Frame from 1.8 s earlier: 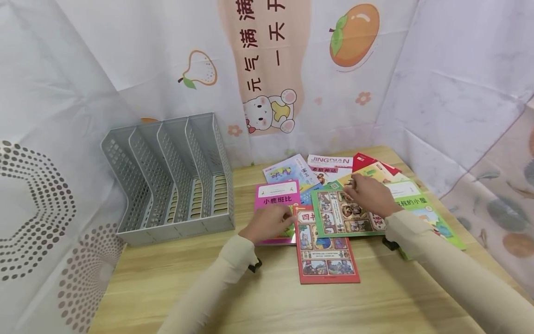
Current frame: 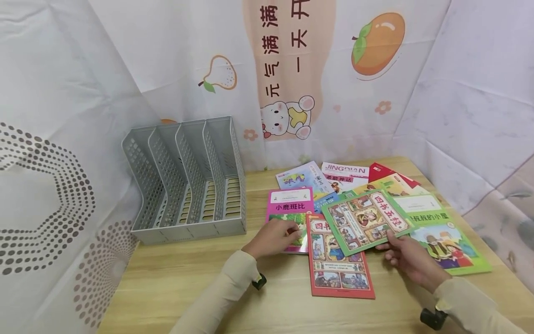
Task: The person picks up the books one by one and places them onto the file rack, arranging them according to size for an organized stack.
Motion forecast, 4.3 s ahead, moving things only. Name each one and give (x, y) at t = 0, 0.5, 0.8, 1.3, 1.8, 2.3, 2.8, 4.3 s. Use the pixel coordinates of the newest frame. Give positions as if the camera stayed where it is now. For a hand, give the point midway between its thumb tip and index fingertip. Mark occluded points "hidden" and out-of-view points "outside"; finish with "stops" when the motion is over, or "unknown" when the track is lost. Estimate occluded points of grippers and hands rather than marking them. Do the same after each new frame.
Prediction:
green-bordered illustrated book (四书五经): (366, 220) (365, 220) (360, 221) (351, 220) (340, 221) (332, 225) (324, 215) (248, 175)
left hand: (306, 237) (304, 237) (301, 237) (304, 232) (307, 244) (317, 258) (313, 249) (248, 218)
right hand: (388, 237) (394, 233) (391, 230) (382, 223) (369, 221) (359, 227) (352, 218) (317, 214)

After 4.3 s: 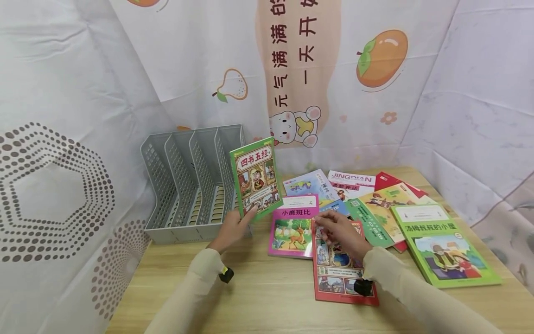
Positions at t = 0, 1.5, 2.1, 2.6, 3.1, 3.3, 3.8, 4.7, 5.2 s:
green-bordered illustrated book (四书五经): (256, 179) (201, 184) (196, 187) (196, 186) (186, 185) (180, 185) (165, 186) (150, 190) (163, 193)
left hand: (255, 219) (212, 223) (209, 221) (208, 221) (197, 223) (189, 224) (173, 225) (151, 225) (155, 218)
right hand: (322, 219) (275, 228) (255, 224) (250, 222) (249, 218) (249, 217) (249, 219) stops

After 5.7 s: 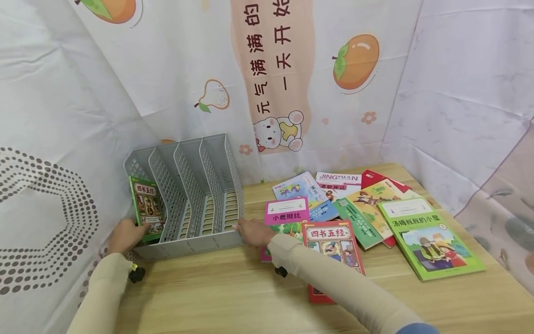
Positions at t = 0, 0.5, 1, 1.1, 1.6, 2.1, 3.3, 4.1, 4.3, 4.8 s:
left hand: (146, 231) (144, 218) (142, 223) (147, 223) (152, 222) (157, 220) (219, 208) (258, 223) (270, 230) (288, 245)
right hand: (240, 232) (239, 232) (239, 232) (239, 232) (239, 232) (242, 230) (264, 222) (290, 218) (302, 218) (321, 219)

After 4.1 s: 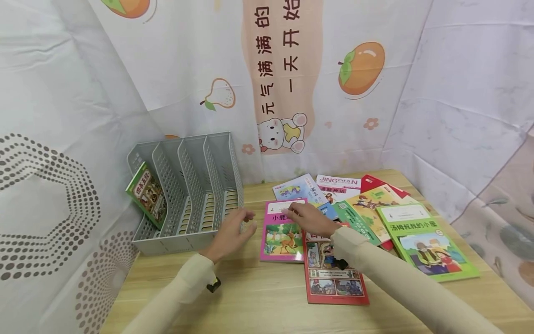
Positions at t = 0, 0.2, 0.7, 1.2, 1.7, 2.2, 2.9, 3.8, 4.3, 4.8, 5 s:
red-bordered illustrated book (四书五经): (334, 262) (334, 262) (334, 262) (334, 262) (334, 262) (333, 261) (329, 266) (332, 243) (321, 239) (317, 241) (315, 239)
left hand: (260, 221) (271, 229) (288, 244) (298, 255) (303, 259) (310, 265) (310, 271) (299, 253) (304, 256) (311, 263) (305, 266)
right hand: (291, 218) (303, 218) (321, 220) (335, 223) (356, 239) (368, 267) (355, 266) (355, 236) (344, 231) (340, 235) (338, 234)

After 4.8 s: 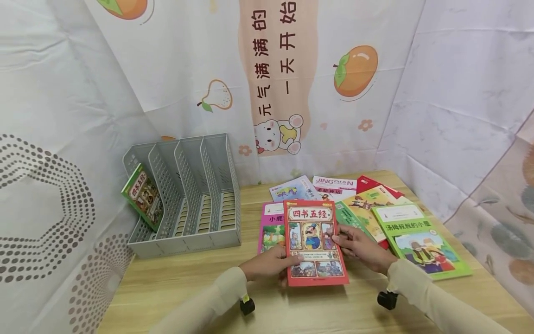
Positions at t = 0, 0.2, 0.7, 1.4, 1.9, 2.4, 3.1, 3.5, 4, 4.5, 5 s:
red-bordered illustrated book (四书五经): (315, 241) (313, 239) (300, 228) (260, 198) (236, 186) (212, 182) (183, 182) (179, 185) (176, 187) (172, 187) (166, 188)
left hand: (308, 264) (302, 266) (296, 252) (258, 235) (236, 222) (217, 219) (191, 218) (187, 219) (185, 220) (181, 222) (175, 222)
right hand: (336, 235) (335, 235) (332, 234) (324, 242) (311, 237) (294, 239) (272, 245) (260, 244) (240, 238) (238, 230) (237, 232)

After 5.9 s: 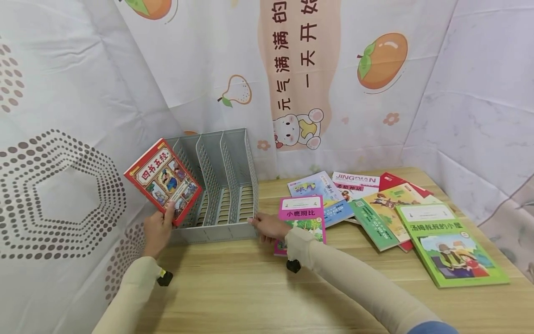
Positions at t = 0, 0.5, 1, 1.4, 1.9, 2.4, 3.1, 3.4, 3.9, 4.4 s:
red-bordered illustrated book (四书五经): (164, 183) (150, 187) (158, 193) (166, 191) (166, 187) (170, 191) (166, 184) stops
left hand: (172, 216) (159, 218) (162, 219) (167, 214) (168, 209) (172, 205) (167, 201) (173, 207) stops

